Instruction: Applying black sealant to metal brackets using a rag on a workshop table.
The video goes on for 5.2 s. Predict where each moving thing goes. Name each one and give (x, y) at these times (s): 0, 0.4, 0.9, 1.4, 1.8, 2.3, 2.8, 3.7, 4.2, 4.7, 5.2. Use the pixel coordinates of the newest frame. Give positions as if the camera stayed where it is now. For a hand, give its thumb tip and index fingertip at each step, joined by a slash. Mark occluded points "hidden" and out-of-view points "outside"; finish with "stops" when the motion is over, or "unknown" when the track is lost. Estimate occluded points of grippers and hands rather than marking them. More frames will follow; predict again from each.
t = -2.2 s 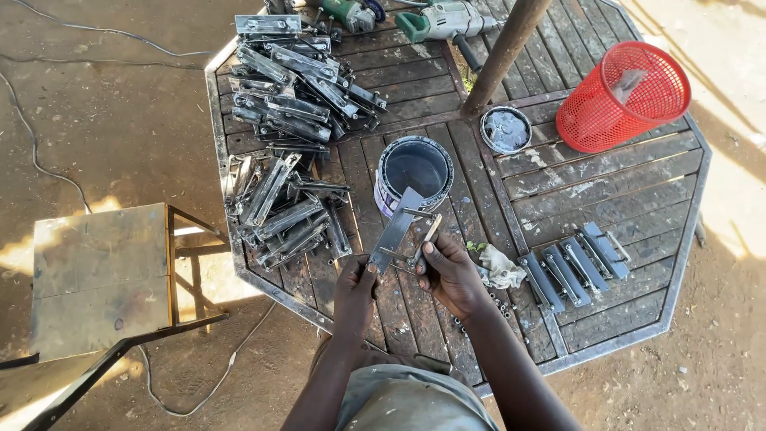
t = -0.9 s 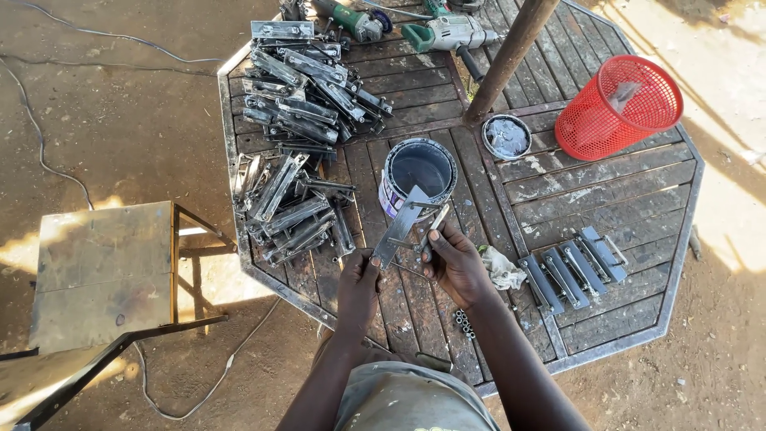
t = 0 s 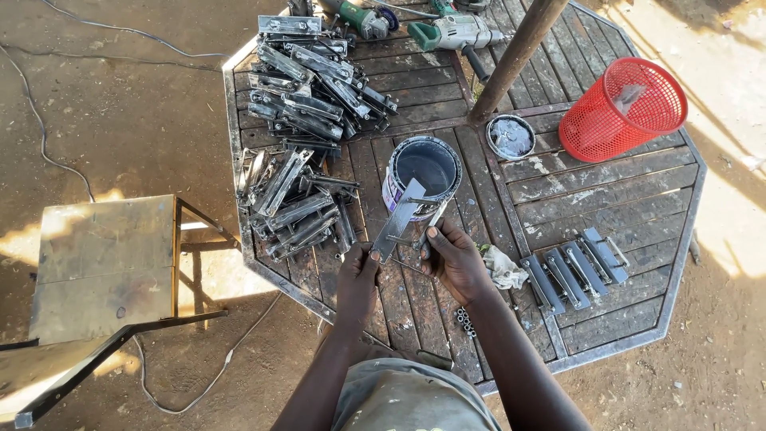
grey metal bracket with bolts: (401, 221) (399, 222) (402, 224) (406, 227) (409, 227) (410, 227) (413, 234) (430, 227) (406, 240) (399, 249) (402, 240)
left hand: (371, 255)/(376, 251) (372, 255)/(379, 254) (370, 254)/(378, 252) (375, 258)/(381, 259) (376, 253)/(382, 260) (377, 251)/(383, 255) (382, 255)/(388, 256) (359, 228)/(354, 232) (384, 256)/(418, 262) (371, 252)/(425, 252) (391, 233)/(430, 255)
right hand: (430, 229)/(423, 236) (428, 230)/(422, 237) (438, 226)/(425, 239) (447, 220)/(440, 233) (448, 220)/(442, 216) (439, 224)/(445, 213) (428, 239)/(439, 240) (437, 217)/(450, 228) (429, 240)/(419, 252) (421, 255)/(411, 263) (417, 258)/(408, 274)

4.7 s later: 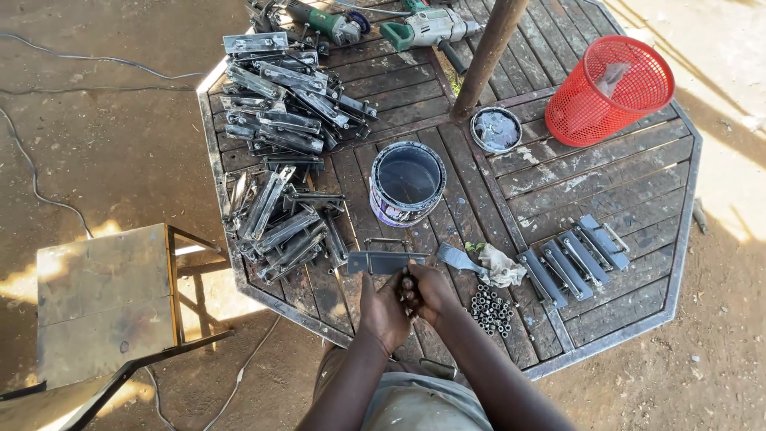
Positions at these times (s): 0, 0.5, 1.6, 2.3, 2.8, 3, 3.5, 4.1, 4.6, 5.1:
grey metal bracket with bolts: (388, 262) (390, 253) (382, 260) (361, 290) (368, 259) (373, 261) (352, 257) (346, 249) (359, 250) (379, 246)
paintbrush with rag-wrapped handle: (482, 265) (482, 265) (479, 255) (477, 238) (502, 223) (510, 212) (466, 145) (425, 135) (445, 165) (467, 227)
left hand: (358, 270)/(414, 264) (375, 250)/(418, 268) (391, 264)/(368, 265) (350, 281)/(370, 316) (348, 267)/(382, 274) (368, 278)/(366, 271) (339, 266)/(368, 271) (335, 257)/(364, 267) (345, 255)/(372, 271) (343, 252)/(396, 261)
right hand: (412, 265)/(403, 274) (409, 268)/(402, 284) (462, 269)/(471, 254) (470, 256)/(477, 252) (492, 233)/(491, 244) (505, 233)/(509, 223) (468, 172)/(475, 166) (424, 150)/(427, 151) (449, 171)/(454, 181) (486, 227)/(478, 229)

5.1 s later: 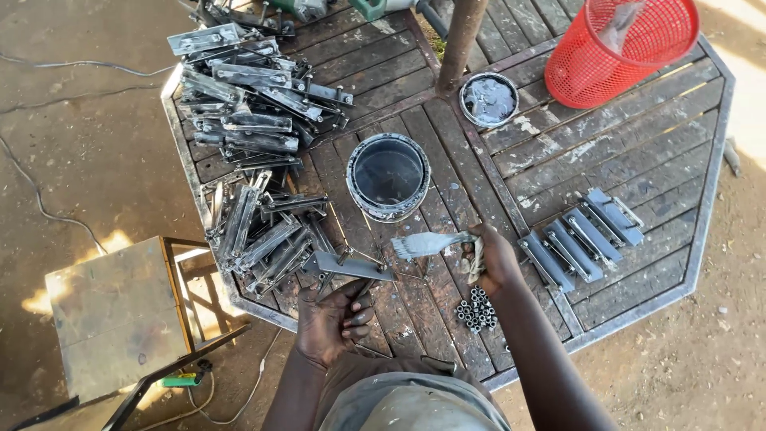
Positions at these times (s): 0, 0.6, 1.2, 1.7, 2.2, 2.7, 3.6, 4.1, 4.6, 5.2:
grey metal bracket with bolts: (354, 268) (354, 257) (342, 250) (346, 253) (340, 251) (343, 241) (333, 242) (326, 284) (326, 274) (324, 269)
paintbrush with rag-wrapped handle: (445, 243) (443, 248) (441, 247) (435, 264) (433, 264) (434, 248) (465, 246) (459, 255) (420, 186) (425, 185)
left hand: (315, 281)/(375, 281) (319, 273)/(377, 274) (316, 267)/(376, 264) (315, 257)/(366, 266) (301, 258)/(354, 255) (308, 250)/(358, 245) (297, 249)/(349, 248) (299, 291)/(340, 297) (302, 280)/(345, 290) (304, 275)/(342, 288)
right hand: (474, 229)/(466, 231) (468, 230)/(463, 235) (472, 231)/(474, 237) (445, 277)/(442, 262) (444, 274)/(440, 262) (450, 260)/(446, 246) (482, 253)/(482, 245) (465, 268)/(468, 259) (430, 197)/(436, 198) (497, 214)/(476, 224)

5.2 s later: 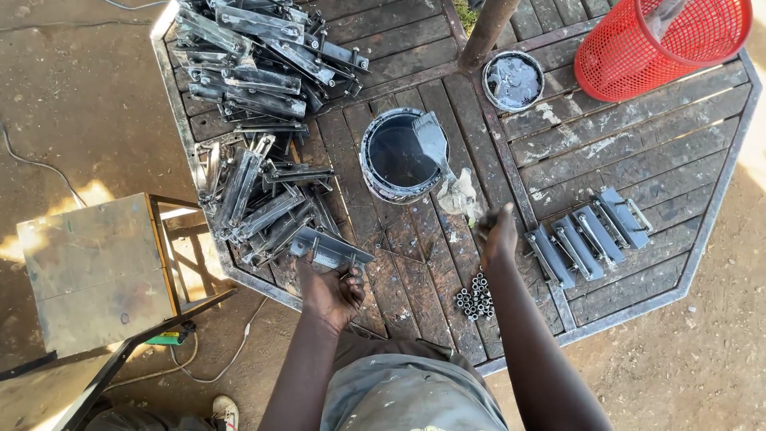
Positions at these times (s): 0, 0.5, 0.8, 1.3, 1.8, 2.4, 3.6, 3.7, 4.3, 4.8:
grey metal bracket with bolts: (330, 249) (335, 246) (343, 253) (371, 273) (366, 258) (374, 258) (380, 253) (381, 254) (391, 253) (410, 262)
thin metal strip with bolts: (402, 255) (397, 253) (420, 246) (420, 240) (406, 245) (402, 248) (386, 251) (386, 253) (396, 251) hidden
left hand: (309, 254)/(348, 270) (324, 251)/(353, 271) (346, 266)/(341, 289) (366, 306)/(346, 264) (362, 295)/(342, 249) (371, 294)/(351, 242) (367, 295)/(358, 239) (370, 296)/(360, 239) (383, 298)/(370, 237) (399, 314)/(390, 248)
right hand: (513, 206)/(488, 214) (411, 257)/(414, 258) (433, 262)/(432, 258) (425, 243)/(415, 238) (417, 256)/(406, 254) (417, 264)/(405, 261) (402, 265)/(394, 247) (400, 263)/(396, 242) (416, 255)/(407, 240) (420, 281)/(418, 259)

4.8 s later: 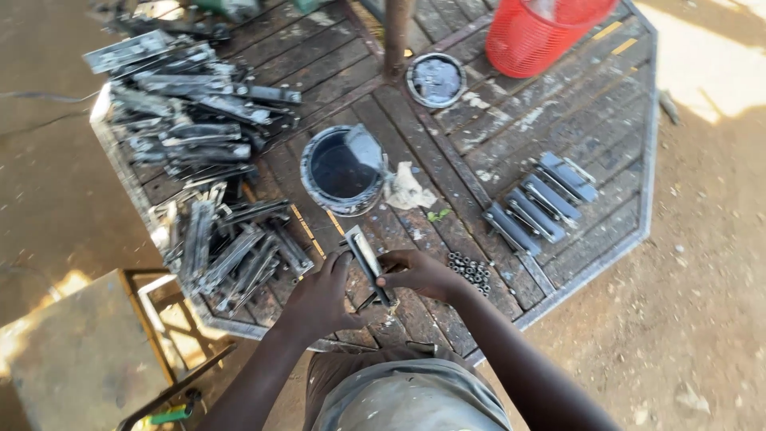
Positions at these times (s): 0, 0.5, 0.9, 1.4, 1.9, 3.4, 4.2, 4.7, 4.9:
grey metal bracket with bolts: (369, 266) (416, 270) (511, 217) (581, 142) (575, 141) (583, 142) stops
paintbrush with rag-wrapped handle: (389, 171) (389, 171) (389, 171) (389, 171) (389, 171) (598, 148) (573, 166) (621, 183) (616, 161)
left hand: (369, 317)/(348, 257) (414, 307)/(395, 254) (411, 289)/(397, 272) (389, 267)/(380, 258) (396, 263)/(386, 254) (376, 283)/(370, 285) (402, 264)/(391, 264) (390, 269)/(382, 267) (398, 266)/(387, 264)
right hand: (378, 280)/(377, 261) (431, 277)/(431, 260) (526, 213)/(533, 207) (595, 148)/(602, 130) (588, 147)/(599, 122) (610, 159)/(616, 155) (585, 159)/(587, 162) (642, 170)/(642, 178) (636, 154)/(633, 156)

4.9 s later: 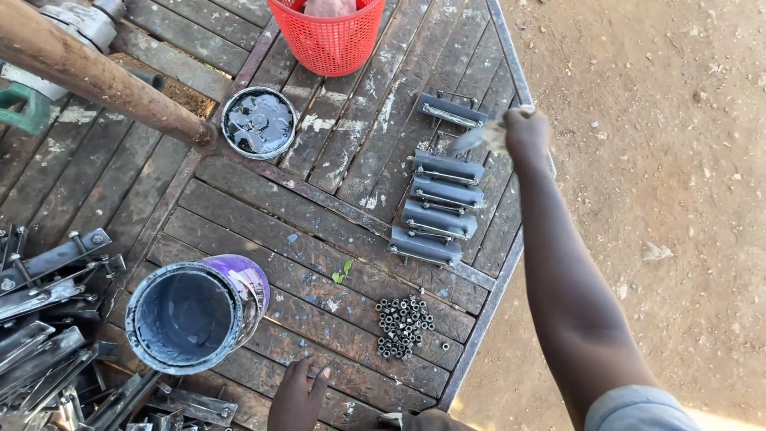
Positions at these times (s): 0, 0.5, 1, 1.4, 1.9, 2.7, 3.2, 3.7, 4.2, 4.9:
paintbrush with rag-wrapped handle: (491, 134) (465, 137) (327, 312) (278, 409) (222, 374) (212, 310) (219, 317) stops
left hand: (326, 366)/(318, 361) (302, 375)/(300, 367) outside outside outside outside outside outside outside outside
right hand: (506, 119)/(504, 122) (469, 132)/(486, 137) (337, 278)/(332, 290) (249, 386)/(262, 371) (230, 345)/(239, 340) (228, 308)/(235, 286) outside outside outside outside

